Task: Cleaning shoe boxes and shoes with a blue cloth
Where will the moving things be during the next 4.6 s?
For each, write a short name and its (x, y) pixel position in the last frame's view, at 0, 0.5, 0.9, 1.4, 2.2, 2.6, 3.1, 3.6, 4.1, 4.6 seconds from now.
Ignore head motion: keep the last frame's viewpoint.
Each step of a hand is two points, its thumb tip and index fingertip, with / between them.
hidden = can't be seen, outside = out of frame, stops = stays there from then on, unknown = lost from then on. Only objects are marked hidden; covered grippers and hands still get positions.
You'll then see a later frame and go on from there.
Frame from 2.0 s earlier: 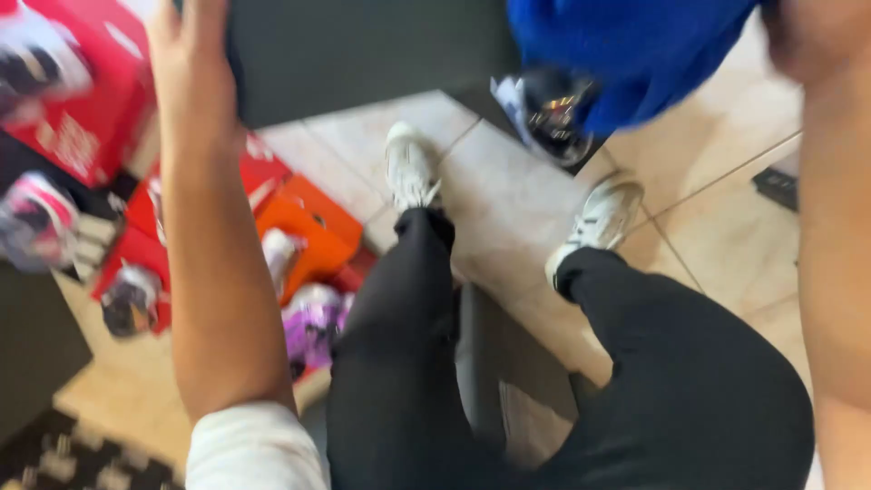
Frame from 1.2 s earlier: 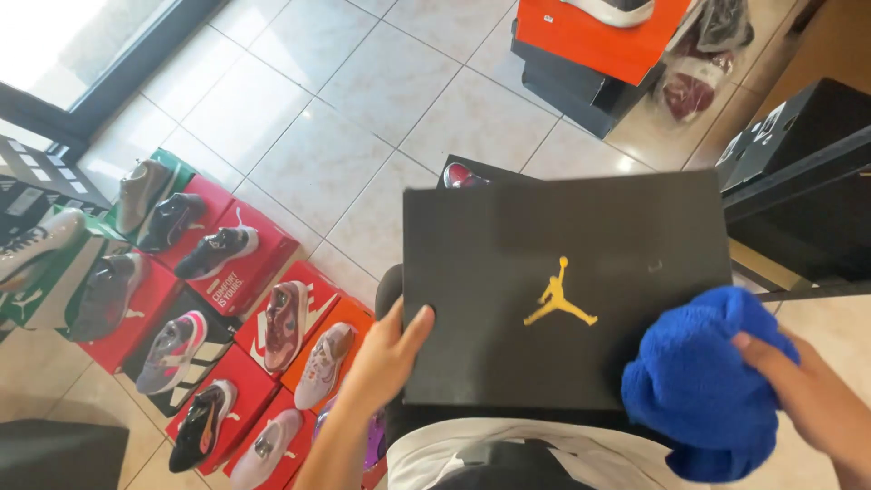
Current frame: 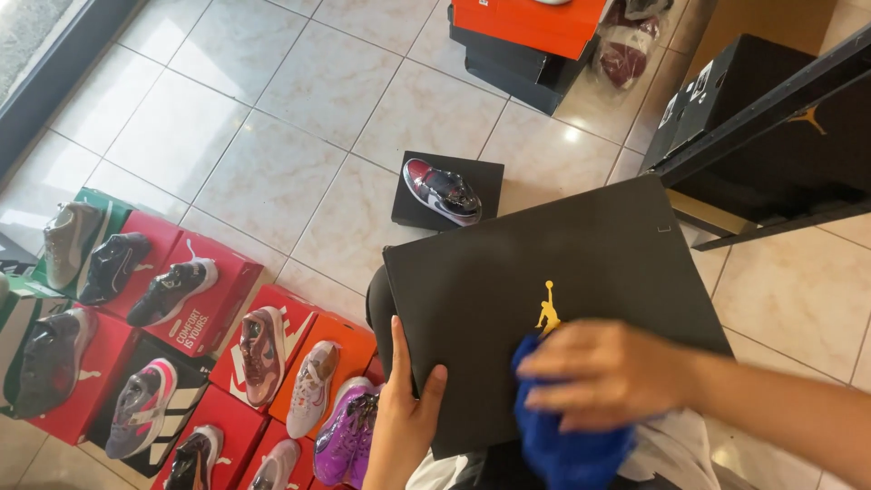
black Jordan shoe box: (553, 308) (557, 307) (560, 313) (562, 320) (564, 321) (573, 323) (559, 304) (549, 314) (567, 304) (572, 315)
blue cloth: (569, 422) (465, 386) (538, 231) (447, 264) (522, 370) (530, 236) (616, 238) (617, 285) (473, 343) (507, 266)
left hand: (441, 375)/(393, 320) (443, 382)/(394, 319) (449, 375)/(403, 323) (447, 377)/(407, 333) (441, 383)/(402, 337) (445, 371)/(408, 321) (436, 359)/(397, 312) (423, 374)/(388, 328) (434, 366)/(402, 309) (435, 356)/(415, 308)
right hand: (563, 405)/(535, 383) (455, 370)/(422, 361) (522, 236)/(512, 190) (421, 270)/(415, 252) (556, 431)/(514, 405) (522, 273)/(510, 213) (604, 270)/(602, 212) (613, 328)/(591, 273) (485, 388)/(452, 337) (510, 298)/(497, 247)

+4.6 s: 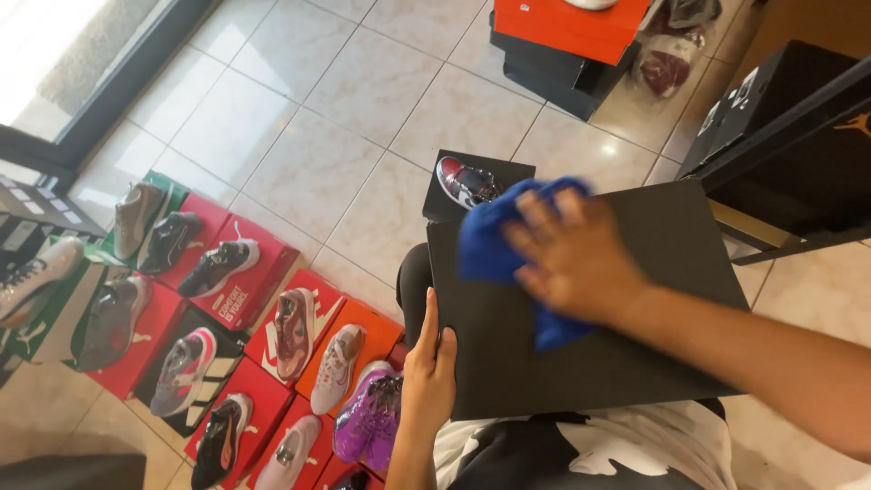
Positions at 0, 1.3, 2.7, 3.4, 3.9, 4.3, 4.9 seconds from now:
black Jordan shoe box: (582, 299) (554, 297) (567, 304) (555, 309) (555, 312) (556, 305) (563, 295)
blue cloth: (517, 252) (710, 293) (509, 345) (413, 274) (462, 379) (562, 347) (485, 241)
left hand: (450, 338)/(431, 294) (429, 345)/(403, 306) (549, 430)/(573, 376) (407, 292)/(404, 267) (482, 421)/(489, 371) (636, 401)/(663, 388) (502, 256)/(502, 206)
right hand: (521, 283)/(508, 233) (711, 285)/(683, 277) (606, 289)/(611, 233) (597, 293)/(602, 240) (597, 297)/(603, 240) (602, 298)/(609, 242) (609, 286)/(615, 235)

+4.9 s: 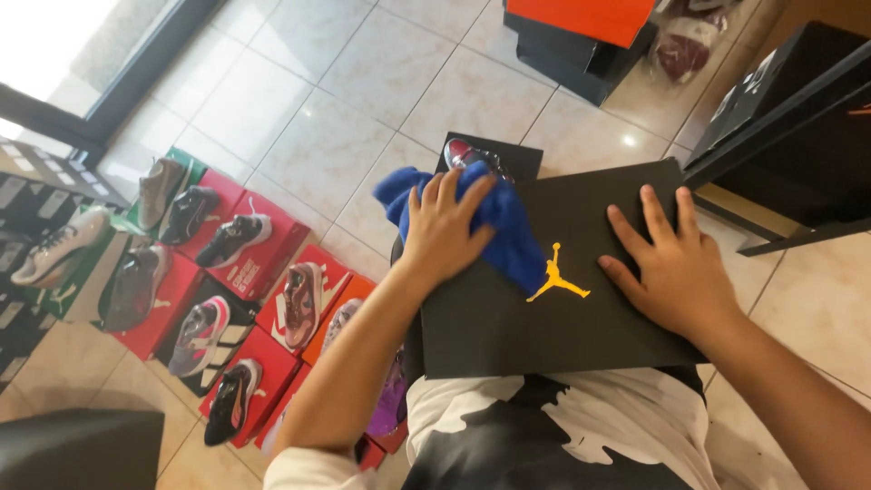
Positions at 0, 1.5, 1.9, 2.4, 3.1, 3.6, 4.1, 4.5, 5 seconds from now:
black Jordan shoe box: (558, 274) (584, 298) (557, 274) (559, 268) (559, 288) (557, 302) (571, 287) (544, 291) (499, 253)
blue cloth: (476, 218) (534, 325) (603, 325) (438, 397) (667, 244) (740, 320) (548, 380) (703, 306) (732, 18)
left hand: (494, 233)/(493, 181) (451, 261)/(457, 237) (448, 200)/(428, 238) (451, 194)/(435, 232) (453, 209)/(442, 244) (454, 214)/(443, 247) (446, 219)/(447, 220) (401, 349)/(415, 297) (318, 255)/(339, 212)
right hand: (605, 264)/(615, 211) (536, 387)/(515, 304) (646, 377)/(593, 339) (481, 436)/(438, 417) (636, 159)/(635, 150) (723, 305)/(711, 273) (613, 370)/(577, 314) (770, 270)/(772, 257) (726, 123)/(745, 55)

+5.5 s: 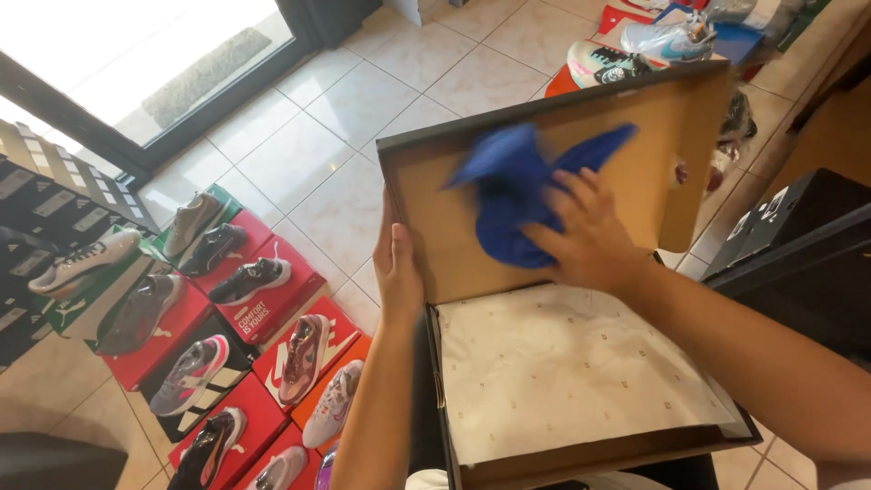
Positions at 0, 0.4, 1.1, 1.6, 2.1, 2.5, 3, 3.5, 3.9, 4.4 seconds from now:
black Jordan shoe box: (572, 299) (556, 292) (567, 304) (570, 307) (576, 304) (619, 403) (590, 421) (582, 423) (592, 420) (560, 189)
blue cloth: (524, 191) (540, 143) (584, 118) (600, 141) (508, 336) outside outside outside outside (646, 326)
left hand: (396, 225)/(387, 189) (401, 202)/(394, 175) (406, 212)/(401, 185) (402, 194)/(399, 176) (394, 235)/(381, 205) (431, 426)/(465, 389) (468, 463)/(449, 366) (453, 445)/(439, 376) (463, 434)/(462, 377) (454, 191)/(460, 175)
right hand: (520, 273)/(523, 222) (533, 188)/(542, 149) (530, 194)/(534, 146) (581, 205)/(598, 158) (573, 365)/(540, 346) outside/(856, 449) (756, 469)/(733, 442) (745, 487)/(721, 450) (748, 482)/(735, 477) (684, 253)/(665, 258)

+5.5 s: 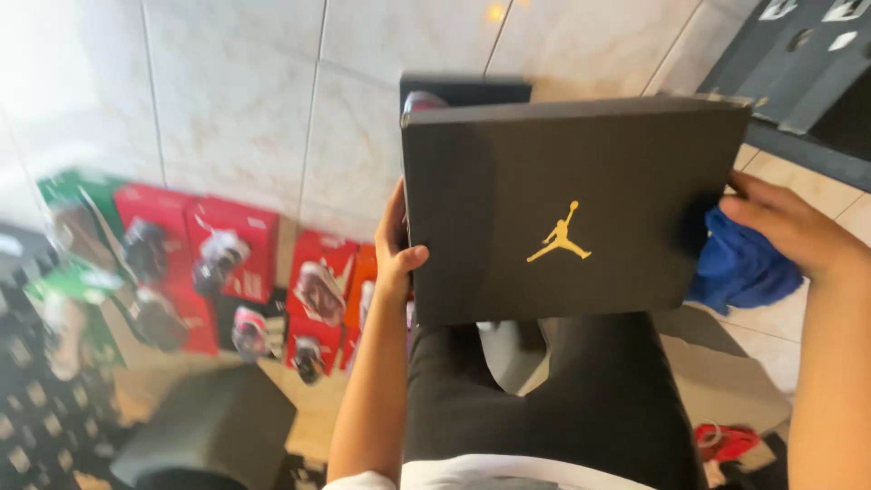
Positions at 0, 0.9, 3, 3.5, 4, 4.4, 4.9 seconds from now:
black Jordan shoe box: (565, 218) outside outside outside hidden hidden hidden
blue cloth: (742, 265) outside hidden hidden outside (542, 86) (468, 148)
red and black plastic-wrapped sneaker: (427, 102) (427, 102) (427, 102) (427, 102) (427, 102) (427, 102) (422, 140)
left hand: (424, 254)/(412, 181) (855, 116)/(816, 31) outside outside (530, 85)/(530, 79) (443, 119)/(428, 121) (423, 119)/(411, 142)
right hand: (728, 212)/(722, 184) outside unknown

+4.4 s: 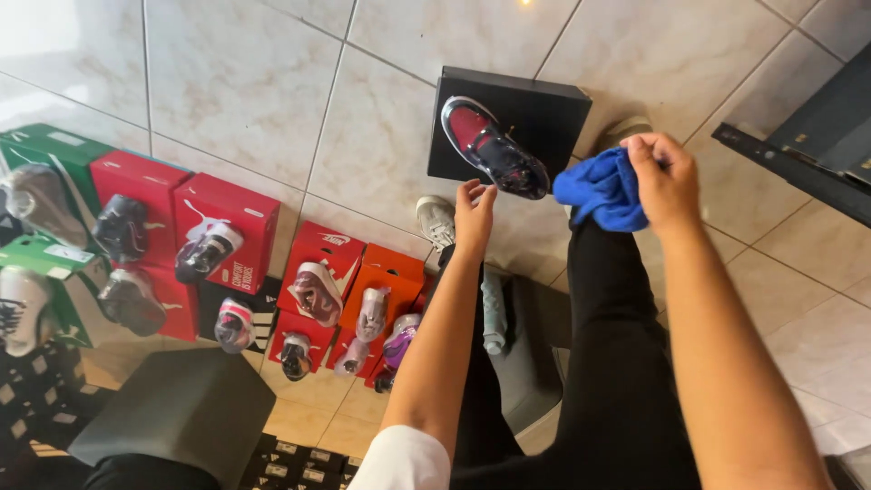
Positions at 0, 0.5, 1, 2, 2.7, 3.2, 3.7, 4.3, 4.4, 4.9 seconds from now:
blue cloth: (602, 191) (517, 215) (602, 195) outside (608, 143) (598, 151) (674, 65) (706, 15) (699, 16) (708, 53)
red and black plastic-wrapped sneaker: (494, 147) (463, 171) (518, 97) outside outside hidden hidden hidden hidden hidden
black Jordan shoe box: (508, 128) (508, 128) (508, 128) (508, 128) (508, 128) (545, 84) (544, 21) (515, 41) (513, 44) (484, 61)
left hand: (496, 184)/(480, 177) (477, 180)/(459, 188) (526, 115)/(494, 103) outside (480, 107)/(458, 98) (468, 83)/(445, 66) (453, 34)/(423, 24) (443, 119)/(412, 99) (441, 120)/(409, 98) (398, 159)/(384, 131)
right hand: (633, 141)/(628, 147) (516, 190)/(513, 182) (621, 162)/(606, 139) outside (638, 93)/(631, 85) (603, 111)/(606, 122) outside outside outside outside

